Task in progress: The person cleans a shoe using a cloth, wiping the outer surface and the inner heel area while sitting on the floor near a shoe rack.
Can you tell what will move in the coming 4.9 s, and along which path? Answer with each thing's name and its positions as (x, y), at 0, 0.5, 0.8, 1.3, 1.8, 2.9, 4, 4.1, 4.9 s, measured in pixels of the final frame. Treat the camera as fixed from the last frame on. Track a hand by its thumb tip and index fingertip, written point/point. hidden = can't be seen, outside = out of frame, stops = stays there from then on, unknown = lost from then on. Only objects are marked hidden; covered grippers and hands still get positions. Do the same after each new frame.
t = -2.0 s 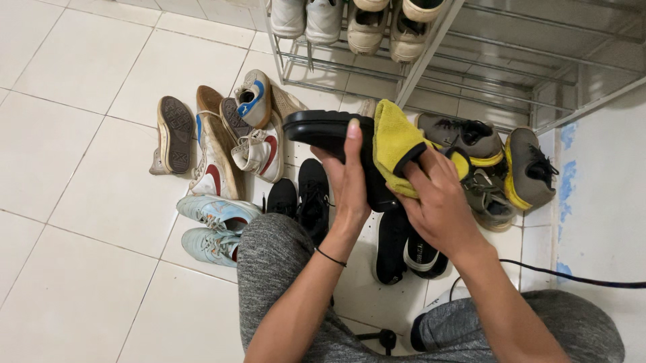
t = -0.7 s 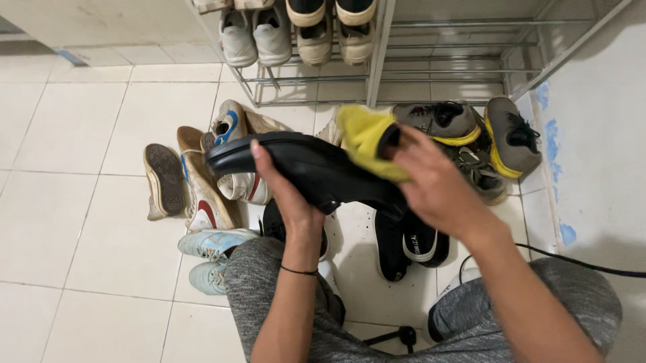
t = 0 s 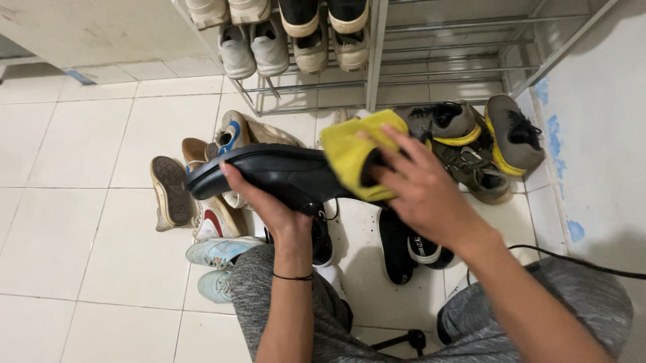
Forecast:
black leather dress shoe: (303, 176) (310, 182) (322, 177) (336, 181) (341, 182) (339, 181) (334, 175) (323, 173) (312, 176)
yellow cloth with black trim: (359, 151) (358, 170) (353, 168) (357, 161) (360, 156) (367, 162) (399, 153) (364, 171) (366, 157)
left hand: (224, 172)/(254, 148) (255, 163)/(278, 150) (291, 159)/(285, 151) (306, 155)/(294, 149) (297, 155)/(291, 144) (287, 153)/(287, 142) (259, 157)/(305, 141) (274, 157)/(295, 149) (243, 177)/(279, 152)
right hand: (392, 193)/(376, 174) (380, 208)/(364, 184) (369, 210)/(356, 180) (376, 203)/(362, 177) (381, 195)/(371, 168) (378, 187)/(374, 169) (406, 190)/(408, 158) (380, 209)/(373, 188) (376, 207)/(374, 192)

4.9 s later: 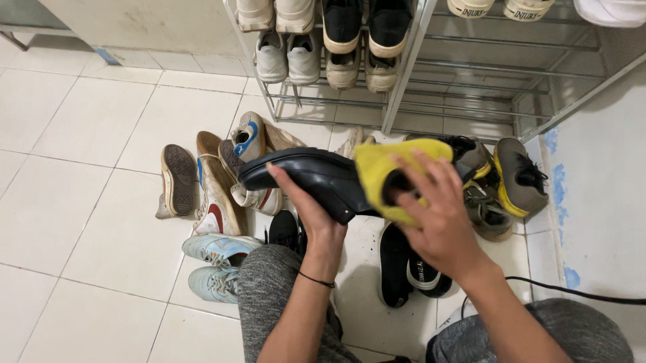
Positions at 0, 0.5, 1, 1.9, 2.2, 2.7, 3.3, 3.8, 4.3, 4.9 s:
black leather dress shoe: (335, 185) (337, 187) (341, 189) (364, 182) (372, 186) (372, 177) (373, 176) (367, 180) (379, 178) (362, 174)
yellow cloth with black trim: (394, 173) (402, 170) (422, 157) (456, 154) (424, 159) (437, 154) (439, 155) (407, 170) (453, 151) (430, 161)
left hand: (272, 174)/(306, 156) (267, 181)/(300, 159) (261, 187)/(300, 161) (331, 160)/(339, 170) (360, 167)/(353, 166) (346, 165)/(364, 173) (345, 161)/(365, 169) (347, 163)/(365, 168) (348, 165)/(369, 169) (340, 161)/(324, 160)
right hand: (396, 222)/(396, 208) (392, 212)/(401, 194) (417, 192)/(418, 162) (426, 177)/(444, 153) (409, 184)/(422, 164) (418, 186)/(420, 166) (422, 198)/(417, 180) (394, 209)/(398, 192) (451, 185)/(423, 176) (424, 184)/(425, 173)

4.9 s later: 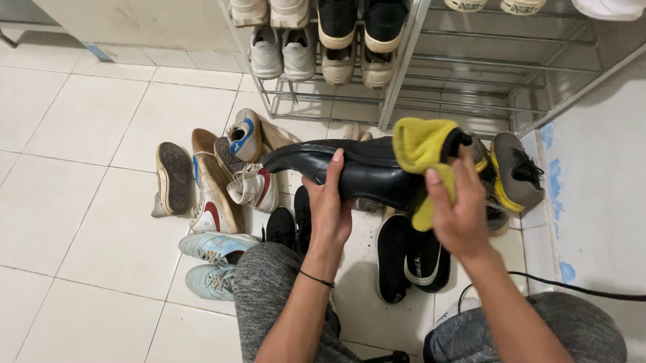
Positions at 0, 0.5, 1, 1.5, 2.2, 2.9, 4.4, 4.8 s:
black leather dress shoe: (358, 169) (347, 167) (338, 163) (337, 162) (335, 161) (337, 162) (353, 165) (334, 152)
yellow cloth with black trim: (427, 156) (423, 159) (409, 167) (404, 167) (409, 171) (398, 169) (441, 163) (441, 178)
left hand: (336, 156)/(320, 156) (337, 155)/(306, 149) (346, 159)/(301, 154) (352, 158)/(301, 151) (355, 158)/(297, 155) (354, 159)/(300, 153) (343, 158)/(308, 156) (305, 167)/(317, 153)
right hand: (421, 179)/(422, 168) (412, 182)/(417, 171) (401, 199)/(403, 180) (396, 204)/(400, 184) (398, 201)/(398, 179) (395, 207)/(393, 182) (416, 169)/(423, 150) (431, 162)/(427, 148)

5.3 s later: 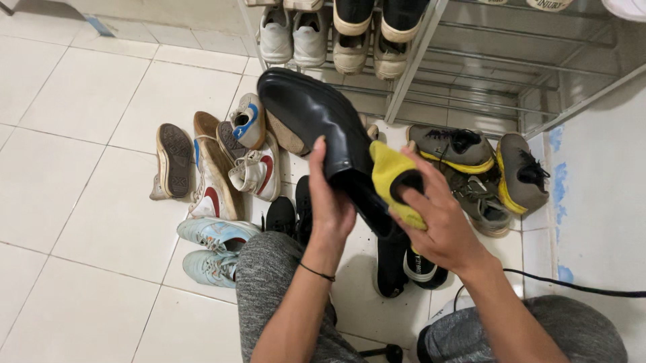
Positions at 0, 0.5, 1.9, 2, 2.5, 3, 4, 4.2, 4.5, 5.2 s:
black leather dress shoe: (338, 146) (352, 145) (347, 151) (344, 154) (370, 159) (354, 168) (360, 176) (363, 176) (363, 171) (376, 181)
yellow cloth with black trim: (396, 182) (401, 171) (394, 174) (393, 180) (449, 174) (426, 175) (399, 180) (415, 178) (416, 172) (415, 168)
left hand: (318, 141)/(344, 134) (340, 145)/(346, 139) (328, 143)/(341, 143) (321, 140)/(344, 137) (325, 148)/(320, 151) (332, 153)/(334, 147) (330, 153)/(361, 149) (333, 154)/(355, 149) (339, 157)/(357, 149) (353, 162)/(381, 163)
right hand: (392, 209)/(395, 191) (397, 198)/(401, 173) (389, 210)/(393, 179) (372, 239)/(393, 182) (412, 190)/(426, 159) (402, 185)/(405, 168) (400, 218)/(389, 187) (427, 191)/(405, 170) (410, 194)/(404, 168) (414, 185)/(403, 165)

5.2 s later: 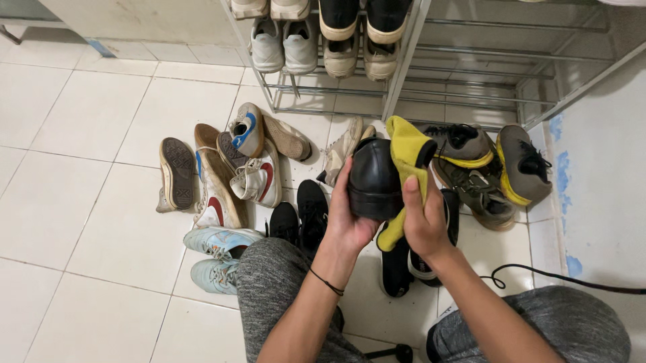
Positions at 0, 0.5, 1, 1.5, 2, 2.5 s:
black leather dress shoe: (372, 179) (367, 179) (354, 171) (358, 173) (360, 172) (350, 164)
yellow cloth with black trim: (409, 164) (404, 166) (401, 168) (392, 175) (394, 179) (390, 181)
left hand: (349, 161)/(376, 161) (346, 158)/(371, 158) (340, 156)/(359, 152) (341, 158)/(360, 151) (343, 156)/(369, 150) (341, 155)/(358, 149)
right hand: (407, 182)/(397, 162) (394, 195)/(396, 163) (387, 204)/(389, 184) (378, 219)/(383, 188) (383, 226)/(386, 192) (368, 220)/(380, 199)

